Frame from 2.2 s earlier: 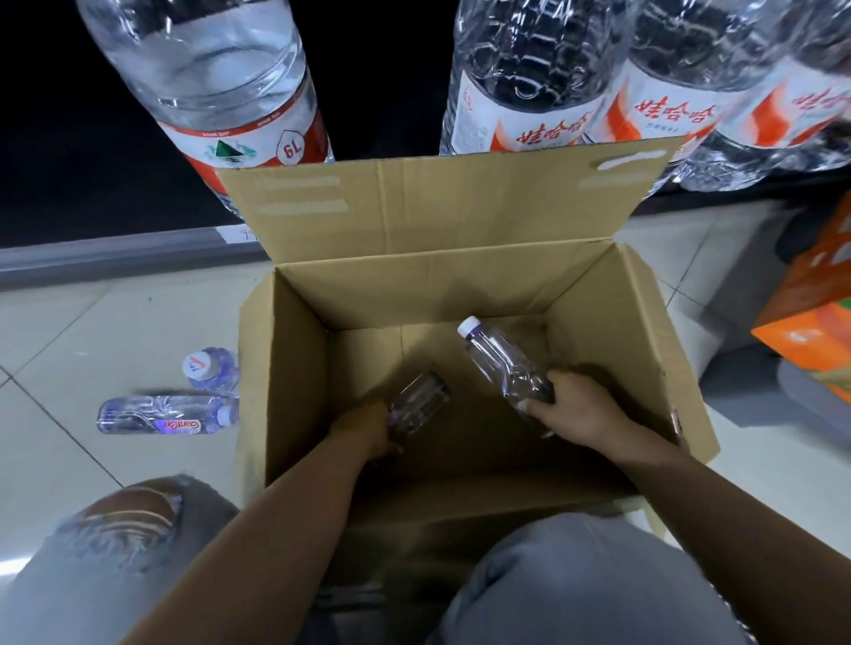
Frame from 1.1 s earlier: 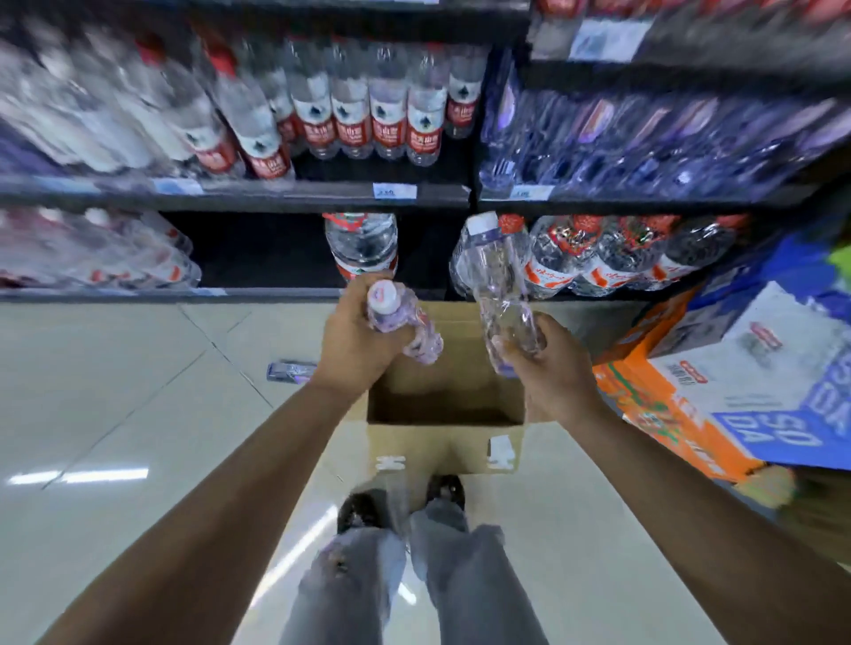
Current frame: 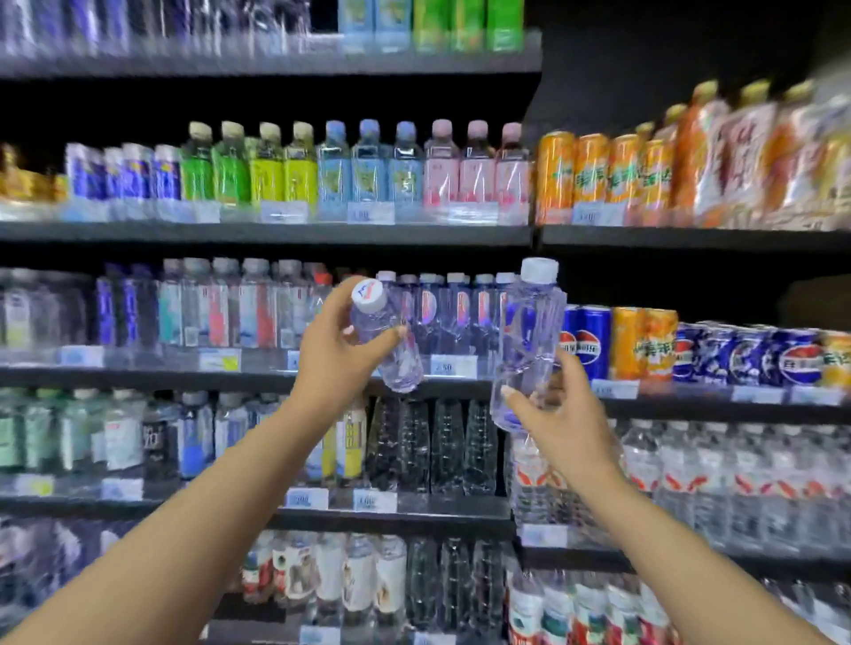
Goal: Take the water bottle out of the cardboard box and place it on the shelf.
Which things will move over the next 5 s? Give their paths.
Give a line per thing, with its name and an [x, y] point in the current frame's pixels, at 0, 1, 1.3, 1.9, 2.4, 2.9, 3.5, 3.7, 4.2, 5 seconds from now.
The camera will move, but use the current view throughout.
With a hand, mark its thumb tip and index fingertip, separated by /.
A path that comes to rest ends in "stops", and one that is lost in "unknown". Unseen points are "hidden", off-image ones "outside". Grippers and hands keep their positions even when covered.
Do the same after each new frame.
small purple Ganten water bottle: [386, 335] [410, 320] [416, 320] [415, 323] [415, 323] [403, 318] stops
small purple Ganten water bottle: [527, 346] [481, 305] [488, 303] [493, 304] [496, 304] [493, 303] [489, 305] [492, 303] [485, 323] [486, 322]
small purple Ganten water bottle: hidden [380, 298] [380, 298] [374, 314] [365, 314] stops
left hand: [403, 329]/[381, 290] [424, 293]/[402, 263] [429, 292]/[401, 265] [378, 340]/[384, 304] [367, 332]/[371, 297] [415, 324]/[386, 284] [406, 327]/[393, 283] [396, 347]/[388, 304] stops
right hand: [502, 387]/[543, 345] [451, 320]/[491, 295] [452, 318]/[499, 291] [455, 320]/[503, 297] [457, 322]/[500, 306] [456, 321]/[497, 310] [459, 325]/[496, 306] [460, 325]/[503, 301] [453, 335]/[492, 330] [461, 328]/[499, 320]

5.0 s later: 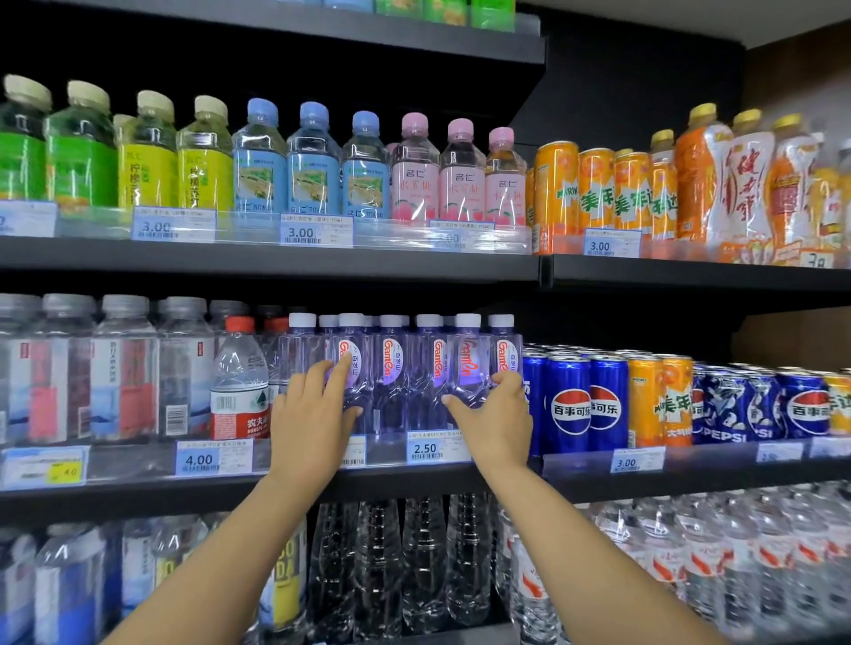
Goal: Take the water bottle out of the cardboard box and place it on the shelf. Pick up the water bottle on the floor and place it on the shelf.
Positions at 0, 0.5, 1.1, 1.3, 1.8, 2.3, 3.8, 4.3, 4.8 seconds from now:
left hand: [352, 420]/[340, 365] [354, 420]/[340, 365] [356, 407]/[342, 357] [360, 432]/[346, 384] outside unknown
right hand: [447, 394]/[494, 378] [454, 397]/[491, 374] [449, 400]/[498, 373] [448, 427]/[481, 389] outside outside outside outside outside

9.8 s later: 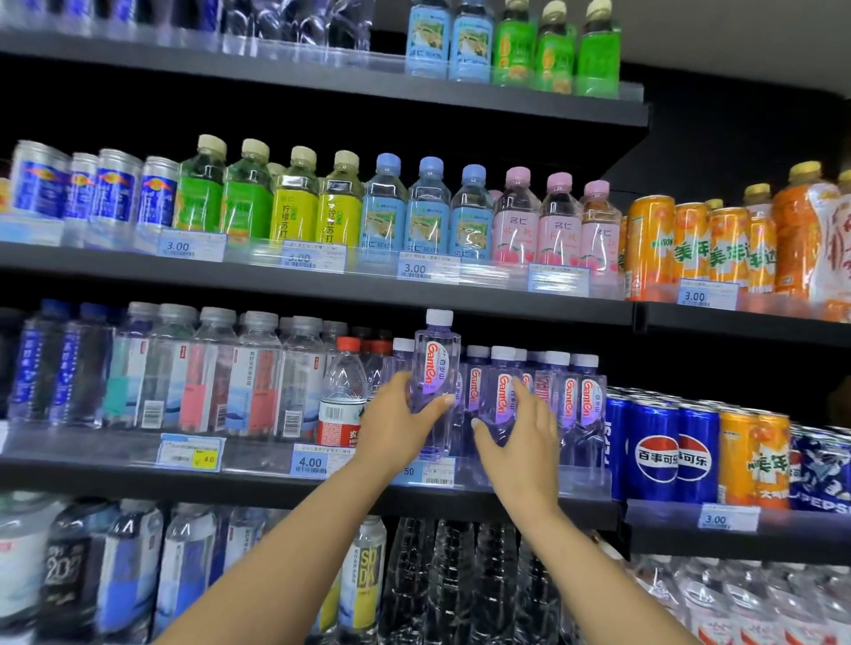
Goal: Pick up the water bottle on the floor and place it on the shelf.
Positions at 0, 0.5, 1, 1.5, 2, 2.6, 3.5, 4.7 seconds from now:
small purple Ganten water bottle: [433, 382] [440, 381] [442, 381] [445, 381] [441, 381] [452, 382] [446, 379] [425, 403]
small purple Ganten water bottle: [402, 392] [402, 396] [402, 396] [397, 398] [403, 395] [384, 404] [384, 401] [383, 392]
left hand: [452, 393]/[422, 377] [394, 396]/[385, 346] [398, 409]/[387, 341] [416, 386]/[386, 352] [409, 389]/[404, 355] [394, 394]/[378, 344] [397, 393]/[375, 346] [437, 437]/[413, 357]
right hand: [475, 417]/[514, 374] [422, 412]/[465, 357] [426, 412]/[468, 356] [429, 414]/[471, 358] [424, 412]/[467, 356] [436, 415]/[481, 358] [427, 411]/[474, 357] [421, 432]/[446, 387]

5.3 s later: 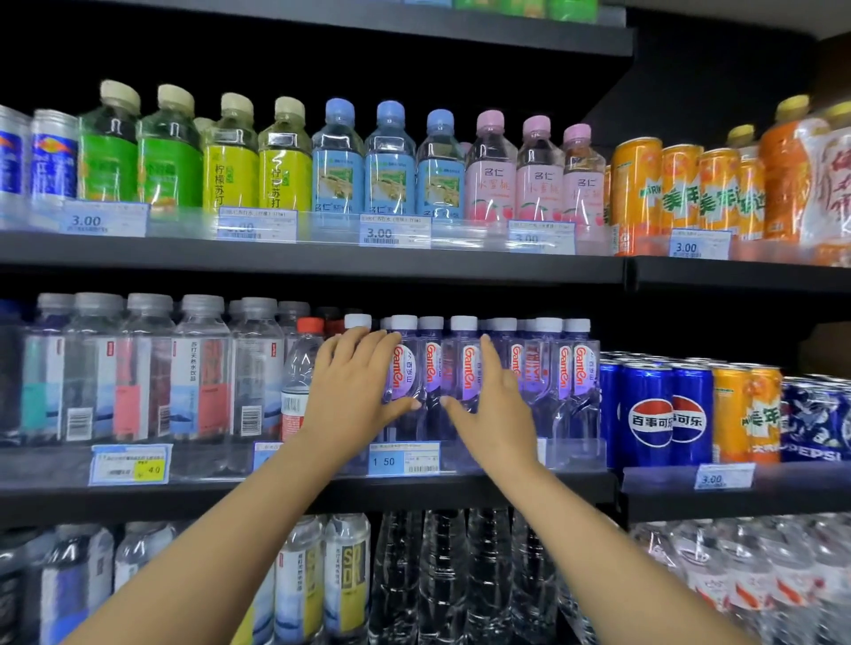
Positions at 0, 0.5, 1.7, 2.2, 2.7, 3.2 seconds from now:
left hand: [414, 406]/[388, 340] [435, 400]/[413, 338] [475, 437]/[451, 342] [478, 439]/[455, 342] [480, 435]/[457, 341] [469, 424]/[452, 349]
right hand: [447, 393]/[489, 332] [519, 388]/[552, 342] [554, 394]/[584, 367] [565, 399]/[595, 350] [573, 402]/[612, 345] [570, 420]/[607, 369]

